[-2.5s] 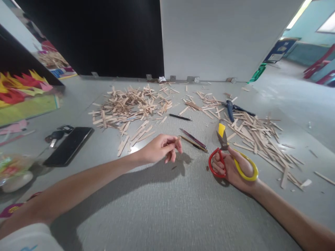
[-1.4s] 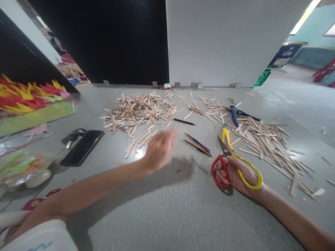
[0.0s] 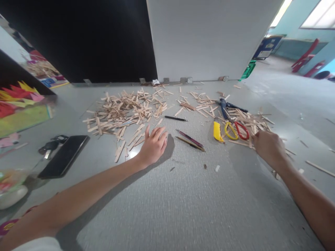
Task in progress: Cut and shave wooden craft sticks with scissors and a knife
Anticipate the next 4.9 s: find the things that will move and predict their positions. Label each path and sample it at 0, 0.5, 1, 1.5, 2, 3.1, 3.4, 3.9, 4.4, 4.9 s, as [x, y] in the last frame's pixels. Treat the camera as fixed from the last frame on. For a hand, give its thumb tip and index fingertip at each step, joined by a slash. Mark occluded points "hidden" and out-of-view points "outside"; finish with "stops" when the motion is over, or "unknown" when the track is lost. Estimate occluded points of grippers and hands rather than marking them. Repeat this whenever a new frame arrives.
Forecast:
black pen: [175, 119] [175, 119] [175, 119] [180, 111] [200, 148] stops
wooden craft stick: hidden [261, 129] [188, 159] [188, 157] [178, 153] [186, 164] stops
left hand: [164, 138]/[169, 134] [163, 137]/[169, 134] [190, 185]/[188, 169] [188, 185]/[187, 167] [187, 182]/[187, 166] [188, 173]/[186, 152] [189, 172]/[186, 152] [190, 174]/[184, 153] [192, 176]/[185, 152] [191, 176]/[186, 154]
right hand: [252, 135]/[251, 141] [253, 127]/[252, 131] [187, 151]/[193, 155] [188, 119]/[186, 120] [182, 154]/[188, 153] [178, 152]/[191, 159] stops

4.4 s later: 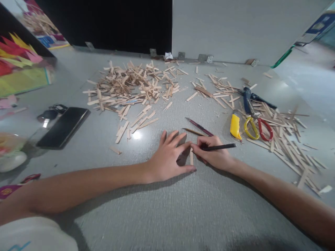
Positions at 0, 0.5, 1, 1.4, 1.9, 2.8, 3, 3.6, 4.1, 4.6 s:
black pen: [216, 147] [216, 147] [217, 145] [221, 142] [218, 147] [225, 141] [225, 142] [220, 148] [214, 144] [213, 144]
wooden craft stick: [192, 157] [192, 157] [191, 158] [191, 155] [192, 159] [177, 171] [180, 167] [187, 154] [189, 154] [190, 154]
left hand: [196, 171]/[193, 143] [196, 170]/[194, 146] [196, 173]/[195, 144] [197, 172]/[189, 137] [195, 173]/[192, 144] [181, 153]/[184, 163] [183, 160]/[185, 159] [190, 160]/[192, 142] [192, 161]/[190, 145] [193, 162]/[189, 144]
right hand: [187, 145]/[201, 154] [188, 144]/[202, 155] [189, 144]/[202, 153] [191, 143]/[202, 148] [189, 144]/[201, 154] [194, 135]/[205, 146] [194, 137]/[204, 145] [188, 145]/[201, 154] [186, 142]/[198, 150] [186, 142]/[198, 151]

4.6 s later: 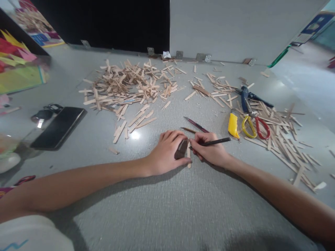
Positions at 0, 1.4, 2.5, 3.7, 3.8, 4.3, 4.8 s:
left hand: [191, 161]/[188, 144] [193, 170]/[190, 144] stops

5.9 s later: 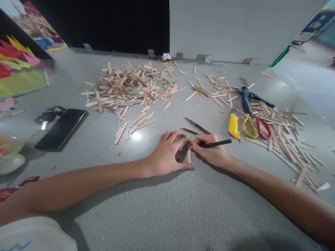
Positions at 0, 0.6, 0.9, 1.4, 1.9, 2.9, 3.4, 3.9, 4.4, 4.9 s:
black pen: [212, 144] [211, 145] [211, 145] [211, 145] [211, 145] [220, 138] [222, 140] [222, 140] [220, 143] [221, 143]
wooden craft stick: [189, 155] [189, 155] [189, 155] [189, 156] [189, 156] [186, 146] [183, 144] stops
left hand: [195, 170]/[190, 144] [195, 171]/[191, 144] [195, 170]/[191, 144] [195, 170]/[190, 144] [195, 170]/[191, 144] [188, 144]/[187, 141] [178, 145]/[179, 146] [169, 136]/[178, 136] [176, 144]/[183, 140] [175, 139]/[181, 138]
right hand: [188, 142]/[201, 152] [189, 144]/[203, 151] [188, 145]/[201, 152] [187, 144]/[200, 153] [188, 145]/[200, 153] [191, 132]/[200, 142] [195, 129]/[201, 139] [193, 130]/[201, 139] [191, 133]/[194, 140] [193, 131]/[194, 139]

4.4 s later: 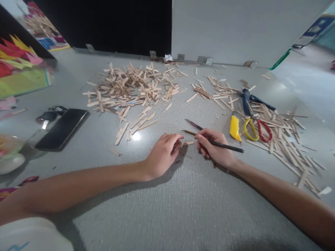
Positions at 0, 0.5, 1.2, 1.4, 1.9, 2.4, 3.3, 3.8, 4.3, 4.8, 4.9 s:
black pen: [221, 145] [222, 145] [219, 147] [223, 145] [225, 144] [226, 144] [224, 142] [230, 134] [233, 112] [227, 142] [218, 167]
wooden craft stick: [185, 144] [185, 143] [191, 147] [192, 152] [196, 160] [182, 140] stops
left hand: [177, 146]/[184, 142] [176, 141]/[182, 140] [186, 156]/[195, 150] [186, 159]/[198, 153] [186, 161]/[190, 162] [195, 191]/[195, 185] [188, 163]/[191, 156] [185, 161]/[192, 155] [184, 161]/[188, 154] [192, 198]/[187, 192] [193, 197]/[191, 185]
right hand: [192, 134]/[196, 141] [194, 133]/[195, 140] [194, 134]/[193, 138] [198, 129]/[196, 135] [200, 128]/[198, 134] [202, 127]/[198, 135] [201, 127]/[197, 135] [212, 117]/[208, 131] [228, 109]/[228, 110] [215, 128]/[210, 131] [206, 153]/[201, 157]

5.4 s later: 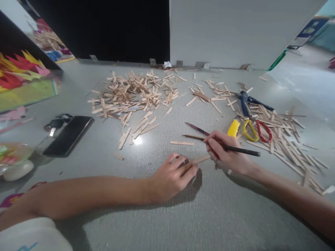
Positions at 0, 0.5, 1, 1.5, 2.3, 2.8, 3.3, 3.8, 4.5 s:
black pen: [234, 149] [227, 155] [223, 158] [222, 157] [222, 157] [221, 156] [230, 150] [228, 153] [225, 153]
wooden craft stick: [199, 160] [197, 162] [192, 161] [192, 161] [192, 161] [192, 161] [194, 161] [198, 162] [199, 161]
left hand: [191, 171]/[196, 168] [192, 171]/[199, 165] [195, 181]/[198, 173] [194, 180]/[196, 174] [194, 179]/[195, 174] [193, 179]/[195, 174] [192, 177]/[196, 172] [195, 178]/[197, 165] [195, 179]/[198, 169]
right hand: [205, 139]/[206, 145] [192, 158]/[206, 162] [192, 158]/[205, 166] [191, 157]/[205, 165] [191, 156]/[206, 165] [190, 157]/[207, 166] [198, 144]/[210, 156] [196, 147]/[206, 157] [194, 150]/[205, 158]

